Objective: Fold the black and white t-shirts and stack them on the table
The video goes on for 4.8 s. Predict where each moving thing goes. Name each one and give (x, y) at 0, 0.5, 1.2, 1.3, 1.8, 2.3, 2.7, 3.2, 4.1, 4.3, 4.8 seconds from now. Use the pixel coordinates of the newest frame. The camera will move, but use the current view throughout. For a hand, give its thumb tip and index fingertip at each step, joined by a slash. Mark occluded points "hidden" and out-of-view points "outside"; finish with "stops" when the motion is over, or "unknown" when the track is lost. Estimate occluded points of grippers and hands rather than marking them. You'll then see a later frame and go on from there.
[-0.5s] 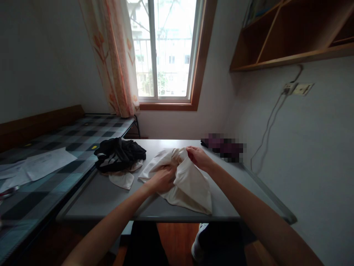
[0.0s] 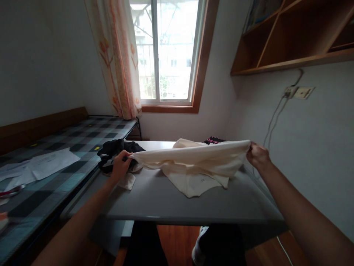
white t-shirt: (191, 164) (189, 179) (114, 153) (116, 154) (118, 158) (122, 160) (125, 155) stops
black t-shirt with pink lettering: (216, 140) (216, 140) (225, 147) (224, 147) (214, 150) (189, 161) (199, 168) (187, 159) (189, 165) (189, 165) (190, 162)
left hand: (133, 154)/(132, 157) (182, 158)/(182, 152) (120, 151)/(117, 149) (118, 158)/(116, 153) (132, 158)/(130, 151) (141, 161)/(134, 151) (179, 183)/(181, 175) (154, 150)/(153, 145) (184, 178)/(186, 177) (183, 178)/(185, 178) (171, 181)/(179, 171)
right hand: (246, 139)/(250, 142) (179, 145)/(179, 147) (224, 158)/(227, 148) (225, 157)/(224, 150) (211, 158)/(209, 161) (210, 145)/(208, 145) (212, 165)/(209, 162) (206, 166)/(210, 167) (197, 173)/(195, 167) (195, 172)/(196, 165) (213, 141)/(211, 145)

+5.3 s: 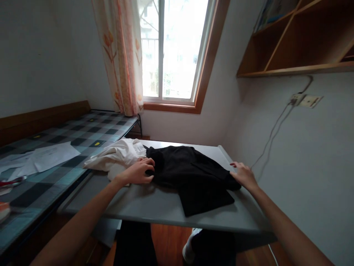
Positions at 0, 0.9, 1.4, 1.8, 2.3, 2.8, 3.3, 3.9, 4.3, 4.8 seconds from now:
black t-shirt with pink lettering: (191, 174) (189, 158) (190, 168) (187, 175) (135, 109) (127, 150) stops
left hand: (152, 176)/(154, 175) (124, 124)/(123, 118) (185, 159)/(187, 152) (212, 152)/(217, 134) (130, 107)/(122, 89) (147, 148)/(144, 141) (176, 169)/(177, 160) (175, 172)/(173, 163) (174, 172)/(173, 163) unknown

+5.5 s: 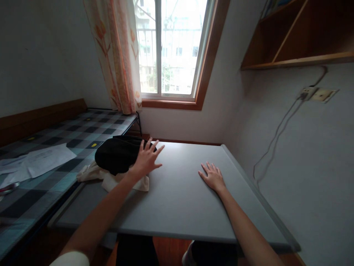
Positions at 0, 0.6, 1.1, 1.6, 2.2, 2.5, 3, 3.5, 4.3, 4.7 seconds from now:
black t-shirt with pink lettering: (122, 154) (135, 121) (183, 171) (187, 174) (175, 175) (178, 179) (173, 180) (168, 179) (186, 184) (200, 177)
left hand: (161, 164)/(164, 147) (134, 94)/(135, 94) (166, 140)/(165, 131) (186, 175)/(198, 170) (157, 167)/(162, 156) (169, 173)/(171, 157) (145, 142)/(143, 140) (147, 170)/(153, 156) (193, 153)/(202, 138) (173, 166)/(172, 156)
right hand: (200, 172)/(202, 164) (199, 172)/(203, 164) (222, 164)/(217, 160) (214, 172)/(211, 166) (211, 166)/(211, 167) (213, 158)/(212, 158) (214, 193)/(214, 191) (212, 180)/(208, 177) (194, 166)/(201, 147) (265, 171)/(268, 169)

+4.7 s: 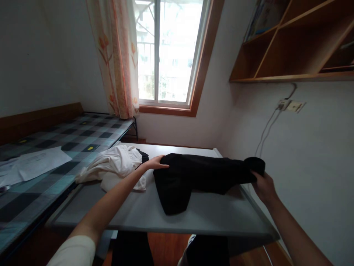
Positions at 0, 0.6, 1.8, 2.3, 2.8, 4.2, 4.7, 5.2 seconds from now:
black t-shirt with pink lettering: (194, 176) (200, 190) (186, 176) (189, 177) (191, 175) (176, 153) (182, 180) (188, 171)
left hand: (169, 167)/(168, 158) (175, 178)/(177, 169) (156, 158)/(158, 157) (172, 174)/(177, 165) (174, 176)/(169, 179) (152, 122)/(146, 116) (150, 164)/(147, 161) (157, 167)/(159, 161)
right hand: (249, 169)/(251, 167) (241, 180)/(238, 173) (212, 175)/(204, 167) (222, 186)/(222, 186) (226, 159)/(221, 159) (195, 142)/(197, 139) (204, 161)/(208, 160) (225, 154)/(225, 154)

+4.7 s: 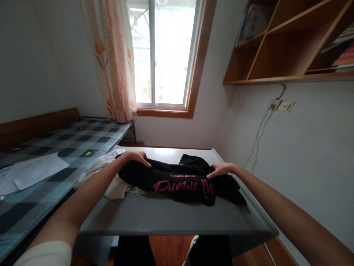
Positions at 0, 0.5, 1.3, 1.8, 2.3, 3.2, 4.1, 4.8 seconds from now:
black t-shirt with pink lettering: (181, 181) (188, 171) (185, 145) (205, 132) (205, 179) (193, 170) (193, 175) (196, 184)
left hand: (149, 167)/(146, 164) (156, 169)/(159, 163) (158, 131)/(157, 127) (162, 117)/(160, 115) (160, 137)/(156, 137) (161, 139)/(161, 136) (151, 154)/(153, 149) (172, 163)/(168, 156)
right hand: (203, 161)/(206, 161) (223, 154)/(223, 153) (219, 130)/(218, 132) (249, 122)/(247, 118) (234, 139)/(235, 139) (208, 144)/(213, 139) (196, 157)/(196, 155) (195, 160)/(196, 156)

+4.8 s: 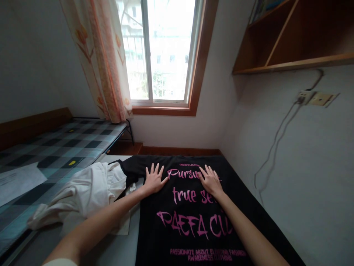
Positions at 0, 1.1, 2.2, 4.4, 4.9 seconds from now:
white t-shirt: (86, 194) (86, 194) (94, 197) (110, 159) (180, 161)
left hand: (169, 178)/(164, 167) (165, 186)/(164, 176) (88, 194)/(89, 185) (38, 90)/(42, 87) (118, 156)/(119, 154)
right hand: (198, 173)/(200, 167) (207, 188)/(209, 179) (123, 189)/(130, 200) (175, 148)/(175, 146) (250, 142)/(244, 147)

